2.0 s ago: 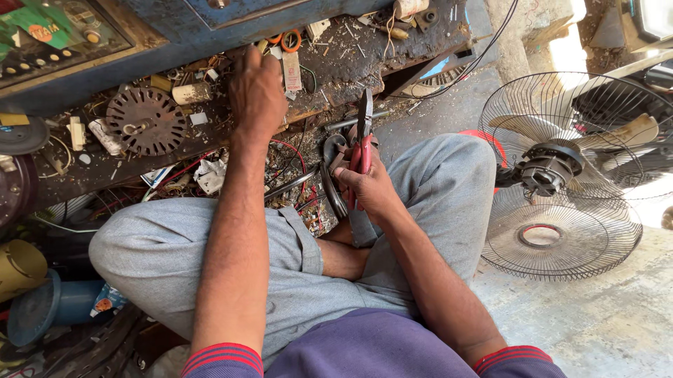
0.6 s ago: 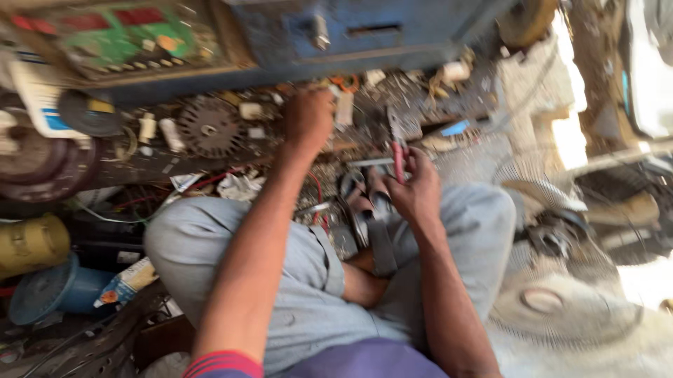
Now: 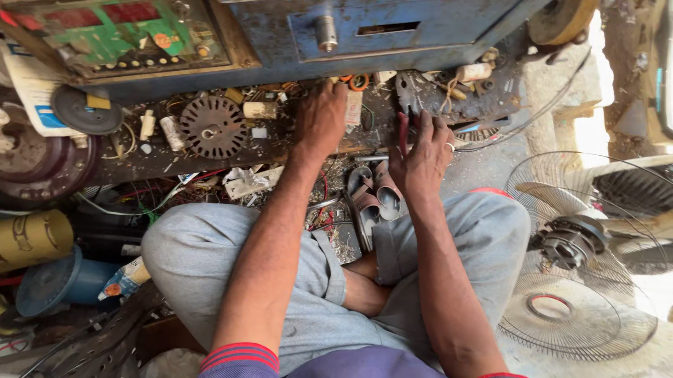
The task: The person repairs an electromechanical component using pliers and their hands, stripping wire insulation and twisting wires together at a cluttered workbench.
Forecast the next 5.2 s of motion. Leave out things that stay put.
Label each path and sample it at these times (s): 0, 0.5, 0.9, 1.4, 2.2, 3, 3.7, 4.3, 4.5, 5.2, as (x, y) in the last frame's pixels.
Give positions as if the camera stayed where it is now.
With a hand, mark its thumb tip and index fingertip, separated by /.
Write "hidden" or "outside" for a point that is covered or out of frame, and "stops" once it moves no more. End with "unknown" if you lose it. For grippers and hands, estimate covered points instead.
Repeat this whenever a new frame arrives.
small thin wire piece: hidden hidden (375, 130) (405, 141) (410, 146) stops
left hand: (338, 98)/(338, 94) (333, 94)/(331, 89) (372, 117)/(374, 115) (399, 141)/(403, 138) (408, 147)/(411, 143) (411, 145)/(409, 140) (403, 142)/(406, 140) (408, 145)/(411, 140) (406, 145)/(410, 140) (405, 139)/(409, 113)
right hand: (400, 133)/(426, 111) (378, 176)/(387, 158) (390, 151)/(389, 135) (415, 143)/(410, 125) (413, 144)/(408, 135) (420, 144)/(418, 138) (419, 150)/(420, 142) (419, 148)/(420, 142) (419, 149)/(421, 143) (413, 151)/(416, 142)

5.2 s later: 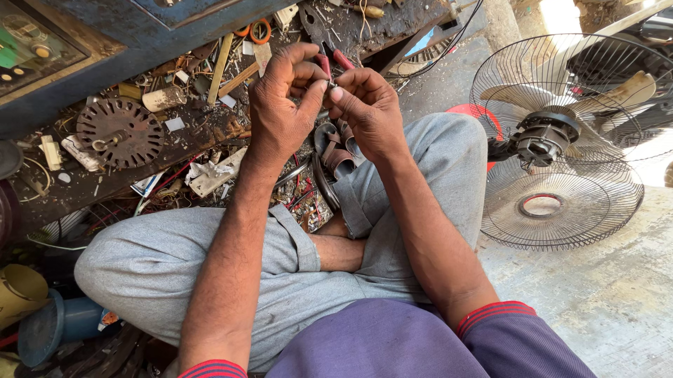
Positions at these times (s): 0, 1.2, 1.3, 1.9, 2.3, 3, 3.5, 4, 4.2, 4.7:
small thin wire piece: (331, 85) (333, 82) (332, 82) (332, 83) (332, 85) (335, 81) (339, 84) (332, 96) (330, 99) (324, 102)
left hand: (323, 79)/(313, 49) (328, 86)/(317, 40) (329, 85)/(315, 38) (329, 87)/(316, 36) (329, 91)/(318, 41) (301, 81)/(284, 34) (183, 47)/(178, 32) outside outside (239, 65)/(244, 70)
right hand: (338, 90)/(341, 80) (342, 85)/(334, 75) (342, 86)/(333, 75) (342, 83)/(330, 79) (345, 79)/(335, 95) (345, 81)/(338, 83) (345, 85)/(344, 84) (338, 99)/(337, 98) (336, 102)/(334, 98) (329, 105)/(328, 104)

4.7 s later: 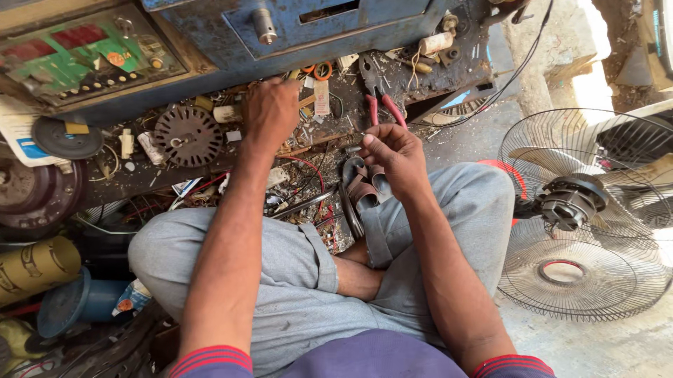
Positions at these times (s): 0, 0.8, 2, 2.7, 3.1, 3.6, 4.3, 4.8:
small thin wire piece: (363, 135) (362, 137) (375, 130) (373, 133) hidden hidden hidden hidden
left hand: (289, 92)/(292, 96) (295, 86)/(292, 90) (370, 130)/(372, 110) (337, 118)/(342, 88) (139, 38)/(132, 23) (123, 30)/(117, 18) (408, 216)/(396, 174) (326, 181)/(336, 165)
right hand: (367, 138)/(366, 137) (366, 140)/(366, 138) (378, 137)/(378, 125) (381, 137)/(380, 131) (348, 130)/(347, 126) (327, 132)/(329, 111) (403, 175)/(361, 162) (320, 269)/(315, 200)

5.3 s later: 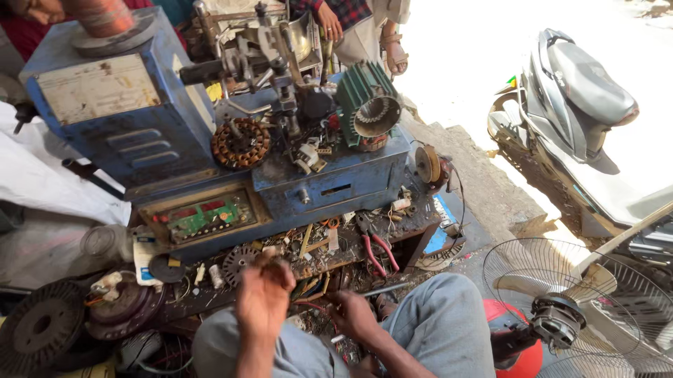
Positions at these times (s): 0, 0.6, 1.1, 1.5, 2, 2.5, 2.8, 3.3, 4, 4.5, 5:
round slotted metal disc: (241, 266) (241, 266) (241, 266) (241, 266) (241, 256) (249, 250) (260, 248) (258, 250) (260, 258) stops
left hand: (254, 267)/(276, 254) (324, 315)/(327, 310) (330, 311)/(332, 306) (327, 309)/(327, 298) (255, 258)/(246, 253) (248, 249)/(248, 249) (264, 248)/(260, 249) (270, 256)/(251, 237) (359, 269)/(358, 268) (316, 256)/(344, 265) (363, 295)/(372, 283)
right hand: (329, 308)/(330, 298) (330, 334)/(329, 318) (335, 325)/(331, 320) (328, 325)/(330, 314) (328, 328)/(330, 310) (330, 327)/(331, 310) (330, 328)/(330, 310) (332, 329)/(332, 312) (334, 293)/(331, 288) (327, 307)/(323, 286) (378, 265)/(369, 253)

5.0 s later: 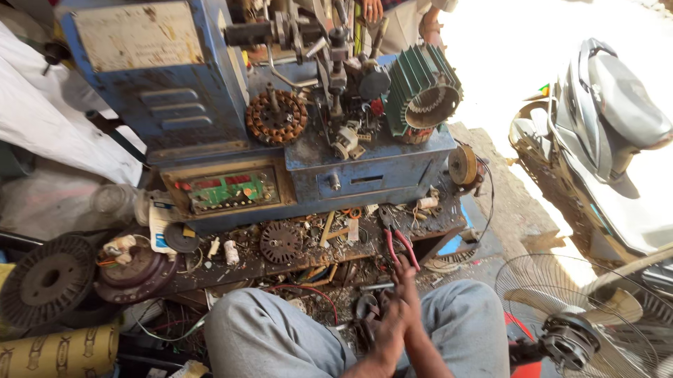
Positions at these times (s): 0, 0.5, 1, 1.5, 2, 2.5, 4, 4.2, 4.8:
left hand: (392, 300)/(398, 286) (373, 288)/(365, 265) (370, 289)/(381, 271) (399, 297)/(410, 300) (399, 314)/(383, 308) (380, 311)/(368, 305) (403, 349)/(386, 332) (397, 343)/(381, 316) (390, 343)/(377, 342)
right hand: (411, 270)/(399, 254) (382, 290)/(360, 279) (352, 321)/(366, 273) (353, 352)/(370, 283) (340, 358)/(366, 289) (346, 332)/(374, 287) (326, 331)/(344, 301) (330, 330)/(346, 303) (342, 335)/(349, 312)

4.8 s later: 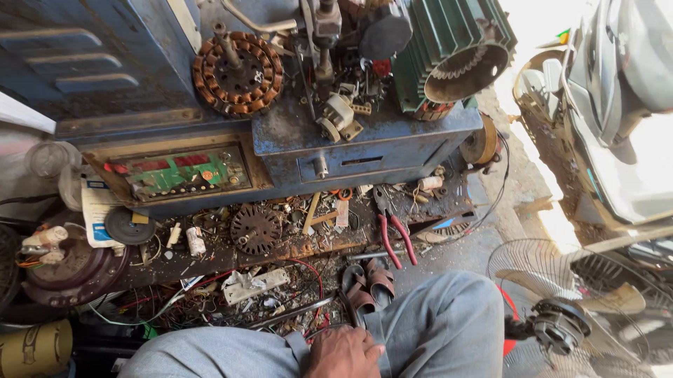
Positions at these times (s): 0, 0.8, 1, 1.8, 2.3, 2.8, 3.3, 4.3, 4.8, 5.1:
left hand: (380, 353)/(365, 347) (361, 360)/(348, 321) (353, 295)/(348, 266) (369, 118)/(360, 108) (391, 103)/(377, 109) (347, 238)/(344, 243) (328, 295)/(321, 292) (331, 303)/(326, 302) stops
right hand: (324, 335)/(332, 307) outside/(322, 362) (319, 375)/(321, 357) (322, 368)/(317, 355) (323, 365)/(317, 351) (328, 348)/(324, 319) (334, 293)/(334, 294) (338, 298)/(345, 302) stops

